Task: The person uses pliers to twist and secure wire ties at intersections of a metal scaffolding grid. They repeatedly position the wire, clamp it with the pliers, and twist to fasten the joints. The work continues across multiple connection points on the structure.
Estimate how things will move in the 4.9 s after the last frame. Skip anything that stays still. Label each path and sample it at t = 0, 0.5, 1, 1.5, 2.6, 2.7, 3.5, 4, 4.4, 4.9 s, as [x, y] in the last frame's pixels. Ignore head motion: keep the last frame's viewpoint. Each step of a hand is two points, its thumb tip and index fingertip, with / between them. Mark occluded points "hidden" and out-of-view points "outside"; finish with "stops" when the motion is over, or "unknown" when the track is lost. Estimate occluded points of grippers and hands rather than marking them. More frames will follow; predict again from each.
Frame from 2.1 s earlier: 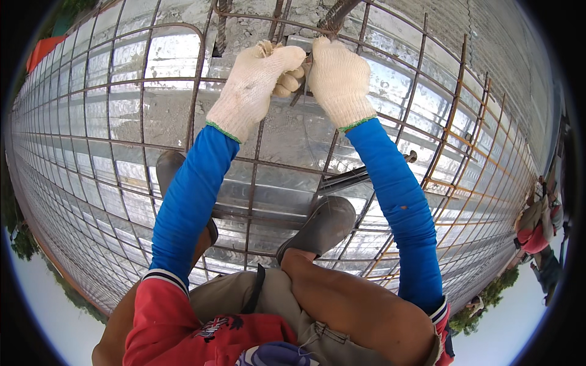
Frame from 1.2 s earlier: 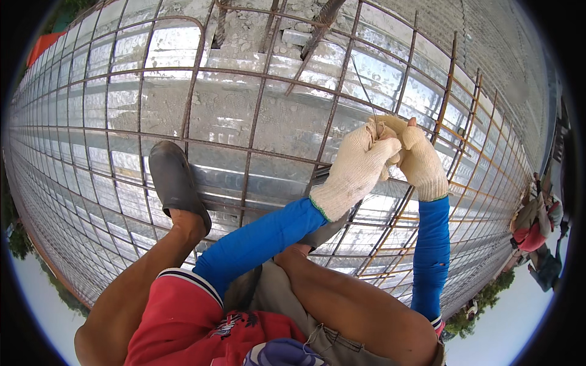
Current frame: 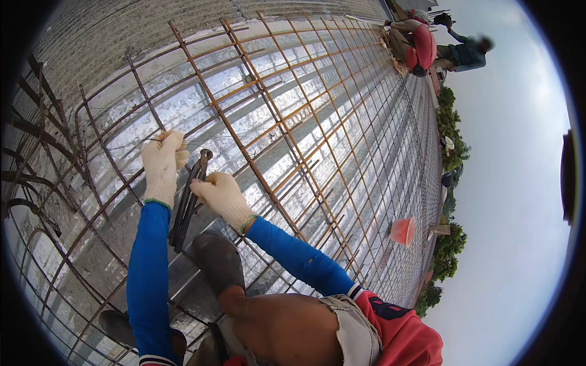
black long-handled pincer pliers: [190, 194] [194, 204] [303, 224] [352, 223] [112, 188] [111, 185] [111, 167] [104, 177] [125, 182] [110, 195]
thin metal tie wire: [133, 144] [142, 157] [150, 135] hidden hidden hidden hidden hidden hidden hidden
left hand: [179, 134]/[177, 137] [188, 160]/[187, 164] [270, 244]/[258, 239] [331, 256]/[316, 225] [118, 173]/[128, 169] [118, 171]/[126, 170] [135, 160]/[134, 160] [89, 167]/[99, 156] [98, 161]/[119, 160] [90, 174]/[109, 177]
right hand: [192, 188]/[205, 195] [196, 194]/[204, 201] [315, 202]/[313, 210] [367, 226]/[366, 215] [118, 185]/[114, 168] [119, 182]/[112, 165] [109, 175]/[97, 166] [104, 184]/[98, 168] [124, 189]/[115, 167] [120, 215]/[133, 216]

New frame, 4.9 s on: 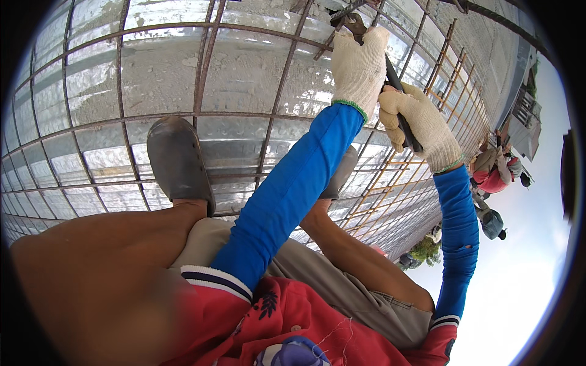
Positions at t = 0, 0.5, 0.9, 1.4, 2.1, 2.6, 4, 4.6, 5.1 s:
black long-handled pincer pliers: [391, 75] [391, 63] [396, 65] [385, 50] [397, 38] [387, 63] [362, 70] [384, 73] [374, 45]
left hand: [379, 32]/[371, 48] [372, 25]/[369, 32] [381, 17]/[379, 41] [388, 46]/[393, 82] [396, 62]/[405, 102] [393, 96]/[403, 118] [343, 109]/[358, 116] [389, 38]/[387, 52] [388, 31]/[388, 46]
right hand: [387, 97]/[385, 105] [402, 84]/[396, 97] [393, 108]/[401, 89] [405, 97]/[418, 74] [420, 62]/[436, 79] [405, 87]/[401, 107] [352, 100]/[356, 106] [378, 108]/[394, 92] [400, 99]/[408, 88]

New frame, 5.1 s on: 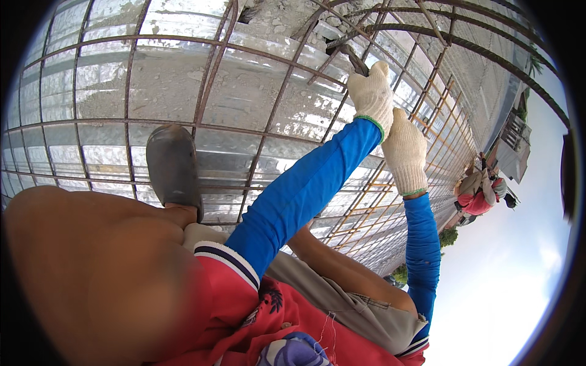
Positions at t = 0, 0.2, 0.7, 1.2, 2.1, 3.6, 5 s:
black long-handled pincer pliers: [364, 73] [383, 95] [376, 104] [370, 105] [364, 116] [368, 115] [372, 109]
left hand: [378, 61]/[377, 75] [383, 60]/[378, 73] [380, 64]/[376, 74] [367, 56]/[367, 69] [363, 75]/[364, 88] [376, 78]/[367, 83] [375, 61]/[368, 72]
right hand: [384, 125]/[393, 115] [384, 133]/[389, 130] [373, 134]/[386, 124] [362, 143]/[368, 136] [367, 140]/[358, 133] [361, 132]/[369, 110] [365, 139]/[373, 123]

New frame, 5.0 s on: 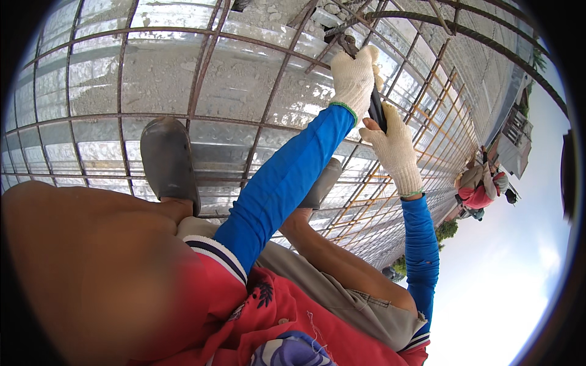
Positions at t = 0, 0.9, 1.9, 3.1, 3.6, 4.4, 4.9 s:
black long-handled pincer pliers: [374, 98] [372, 93] [372, 92] [373, 92] [369, 96] [378, 96] [381, 89]
right hand: [366, 129]/[374, 112] [372, 127]/[379, 120] [362, 122]/[368, 126] [370, 125]/[373, 123] [363, 126]/[365, 120] [378, 125]/[386, 116] [383, 119]/[396, 103]

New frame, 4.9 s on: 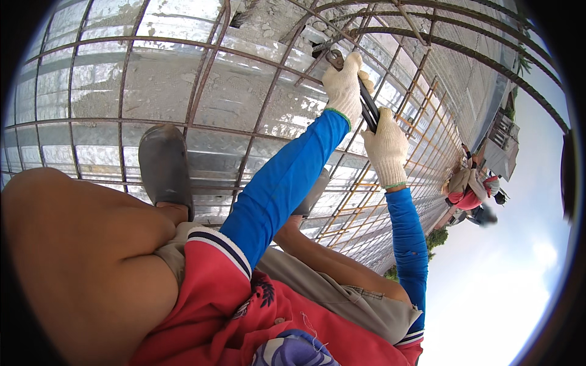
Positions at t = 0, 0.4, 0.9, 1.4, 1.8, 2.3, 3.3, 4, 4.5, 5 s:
black long-handled pincer pliers: [364, 101] [361, 100] [364, 98] [357, 105] [361, 101] [359, 103] [356, 118] [357, 99] [354, 93] [362, 96]
left hand: [356, 54]/[354, 68] [354, 52]/[354, 67] [357, 51]/[356, 67] [355, 52]/[353, 67] [353, 53]/[352, 66] [356, 54]/[351, 66] [344, 85]/[346, 91] [334, 91]/[343, 100] [343, 85]/[346, 95] [353, 85]/[361, 99]
right hand: [367, 129]/[379, 114] [364, 142]/[363, 135] [366, 134]/[362, 134] [347, 135]/[355, 133] [354, 140]/[359, 132] [355, 124]/[353, 133] [364, 150]/[360, 143] [380, 130]/[377, 126] [375, 116]/[374, 116] [365, 131]/[375, 112]

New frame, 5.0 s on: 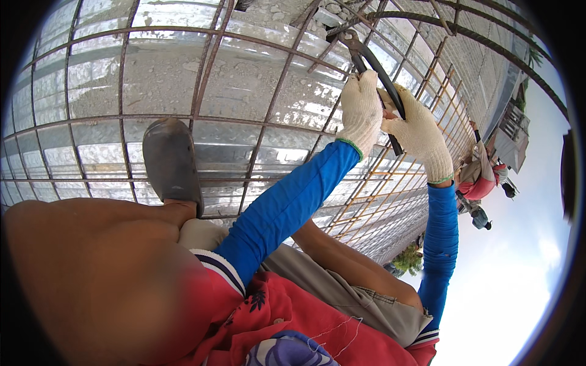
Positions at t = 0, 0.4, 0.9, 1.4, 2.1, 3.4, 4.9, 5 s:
black long-handled pincer pliers: [379, 82] [383, 73] [382, 78] [367, 82] [347, 75] [343, 86] [341, 98] [341, 98]
thin metal tie wire: hidden hidden hidden hidden hidden hidden [427, 51] [444, 40]
left hand: [370, 70]/[378, 86] [377, 67]/[379, 89] [375, 52]/[375, 74] [366, 51]/[364, 73] [360, 56]/[362, 75] [376, 46]/[398, 69] [221, 49]/[202, 56] [214, 46]/[201, 61]
right hand: [382, 120]/[392, 99] [406, 104]/[413, 89] [392, 112]/[400, 107] [376, 124]/[390, 87] [368, 99]/[374, 99] [389, 115]/[383, 105] [418, 67]/[417, 66] [429, 49]/[425, 47]

